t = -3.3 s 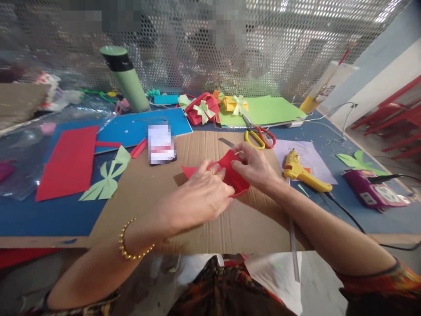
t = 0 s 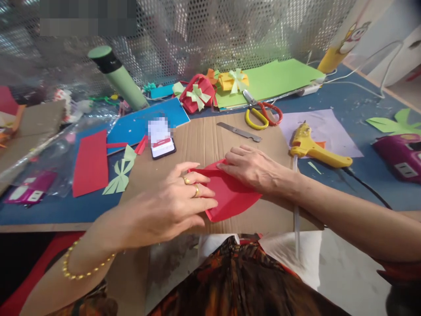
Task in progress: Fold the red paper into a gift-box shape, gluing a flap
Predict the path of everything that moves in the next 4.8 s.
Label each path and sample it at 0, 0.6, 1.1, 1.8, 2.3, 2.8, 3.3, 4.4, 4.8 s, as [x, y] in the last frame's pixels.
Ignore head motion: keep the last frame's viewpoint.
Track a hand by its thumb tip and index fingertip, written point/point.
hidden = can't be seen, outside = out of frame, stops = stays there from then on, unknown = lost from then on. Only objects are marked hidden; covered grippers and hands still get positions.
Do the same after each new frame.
left hand: [203, 204]/[213, 209] [212, 169]/[208, 171] [211, 168]/[203, 171] [214, 160]/[210, 164] [219, 162]/[213, 169] [219, 164]/[209, 171] [218, 164]/[209, 171] [215, 160]/[199, 164] [215, 160]/[200, 164]
right hand: [227, 173]/[222, 173] [229, 171]/[222, 172] [235, 154]/[223, 154] [228, 162]/[241, 172] [226, 143]/[244, 169] [224, 146]/[235, 169] [225, 145]/[236, 166] [230, 172]/[230, 175] [230, 172]/[231, 175]

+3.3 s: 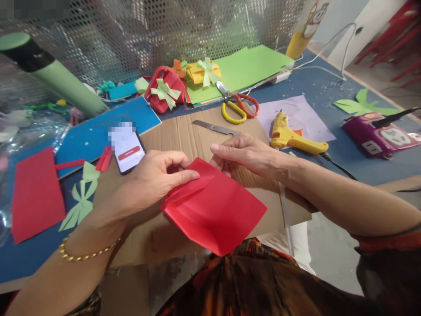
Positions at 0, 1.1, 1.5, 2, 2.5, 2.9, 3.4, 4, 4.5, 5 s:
creased red paper with folded flaps: [214, 206] [207, 197] [208, 197] [211, 203] [224, 205] [226, 205] [224, 203] [221, 207] [218, 207] [216, 207]
left hand: [198, 172]/[188, 182] [193, 168]/[175, 176] [193, 168]/[177, 175] [198, 171]/[179, 180] [205, 172]/[193, 182] [199, 172]/[191, 183] [200, 170]/[193, 183] [196, 172]/[199, 180] [194, 174]/[198, 180] [208, 172]/[197, 179]
right hand: [199, 152]/[217, 172] [212, 179]/[213, 181] [212, 179]/[214, 181] [202, 177]/[218, 181] [199, 169]/[218, 175] [201, 168]/[219, 175] [202, 167]/[206, 167] [202, 167]/[204, 172] [211, 168]/[203, 175] [211, 167]/[203, 172]

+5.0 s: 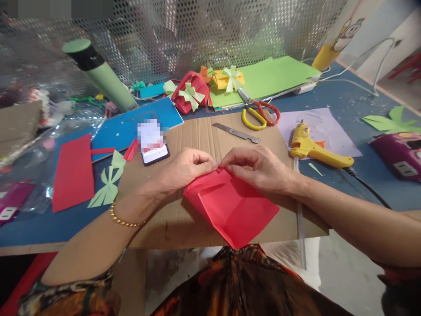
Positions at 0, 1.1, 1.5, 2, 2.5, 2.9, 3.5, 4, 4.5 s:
creased red paper with folded flaps: [230, 206] [232, 205] [237, 211] [239, 211] [242, 210] [237, 214] [237, 213] [238, 213] [241, 216]
left hand: [227, 171]/[214, 178] [221, 163]/[210, 179] [223, 166]/[211, 183] [225, 169]/[218, 178] [229, 169]/[214, 183] [225, 176]/[215, 184] [226, 179]/[217, 182] [225, 178]/[215, 182] [227, 183]/[217, 184]
right hand: [229, 168]/[220, 171] [226, 150]/[233, 167] [216, 169]/[234, 178] [222, 167]/[234, 179] [223, 170]/[235, 180] [222, 158]/[242, 175] [219, 169]/[238, 179] [218, 165]/[246, 176] [223, 171]/[233, 180]

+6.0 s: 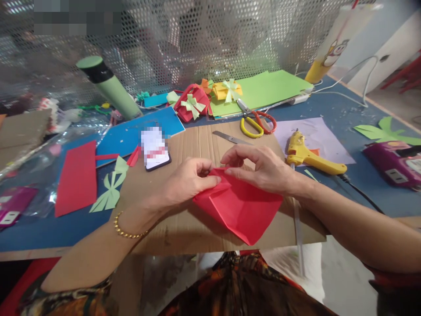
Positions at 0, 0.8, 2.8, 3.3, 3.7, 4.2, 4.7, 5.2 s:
creased red paper with folded flaps: [239, 203] [235, 198] [226, 151] [232, 183] [225, 191] [222, 197] [224, 200] [226, 204]
left hand: [223, 182]/[219, 184] [222, 181]/[218, 177] [201, 143]/[199, 158] [224, 162]/[220, 162] [220, 164]/[213, 171] [216, 165]/[217, 171] [220, 165]/[220, 178] [232, 168]/[222, 175]
right hand: [225, 169]/[224, 167] [231, 158]/[245, 173] unknown

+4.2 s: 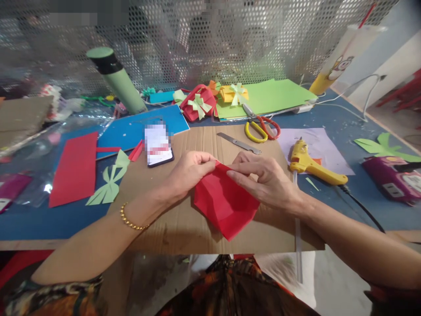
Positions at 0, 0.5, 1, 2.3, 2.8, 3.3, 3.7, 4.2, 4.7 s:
creased red paper with folded flaps: [225, 198] [226, 201] [229, 205] [232, 205] [233, 205] [234, 205] [232, 204] stops
left hand: [220, 166]/[221, 172] [225, 166]/[224, 179] [237, 170]/[226, 176] [237, 152]/[231, 178] [234, 152]/[234, 174] [234, 156]/[233, 178] [231, 168]/[239, 165] [234, 164]/[240, 171] [230, 171]/[236, 160]
right hand: [227, 171]/[231, 188] [228, 176]/[222, 186] [226, 166]/[231, 172] [224, 167]/[240, 177] [221, 168]/[239, 175] [220, 169]/[239, 176] [221, 170]/[239, 177] [221, 168]/[240, 178] [220, 179]/[241, 184]

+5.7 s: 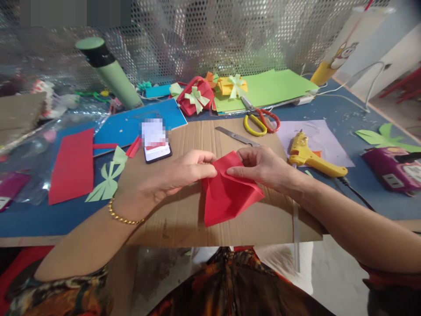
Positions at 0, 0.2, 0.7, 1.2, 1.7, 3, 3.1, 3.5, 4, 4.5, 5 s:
creased red paper with folded flaps: [229, 188] [228, 186] [228, 185] [228, 185] [229, 186] [227, 190] [226, 189] [226, 190] [226, 190] [228, 193] [228, 200]
left hand: [222, 175]/[223, 174] [218, 175]/[219, 174] [219, 174]/[217, 174] [220, 174]/[219, 173] [219, 175]/[220, 174] [231, 165]/[216, 175] [229, 164]/[215, 174] [223, 168]/[216, 174] [224, 167]/[217, 173] [224, 166]/[215, 176] [224, 171]/[218, 180]
right hand: [221, 172]/[231, 174] [221, 170]/[233, 172] [221, 171]/[233, 170] [219, 172]/[234, 171] [221, 174]/[233, 171] [219, 176]/[233, 173] [219, 176]/[233, 173] [218, 176]/[233, 174] [217, 175]/[234, 173] [225, 154]/[240, 167] [218, 170]/[230, 172]

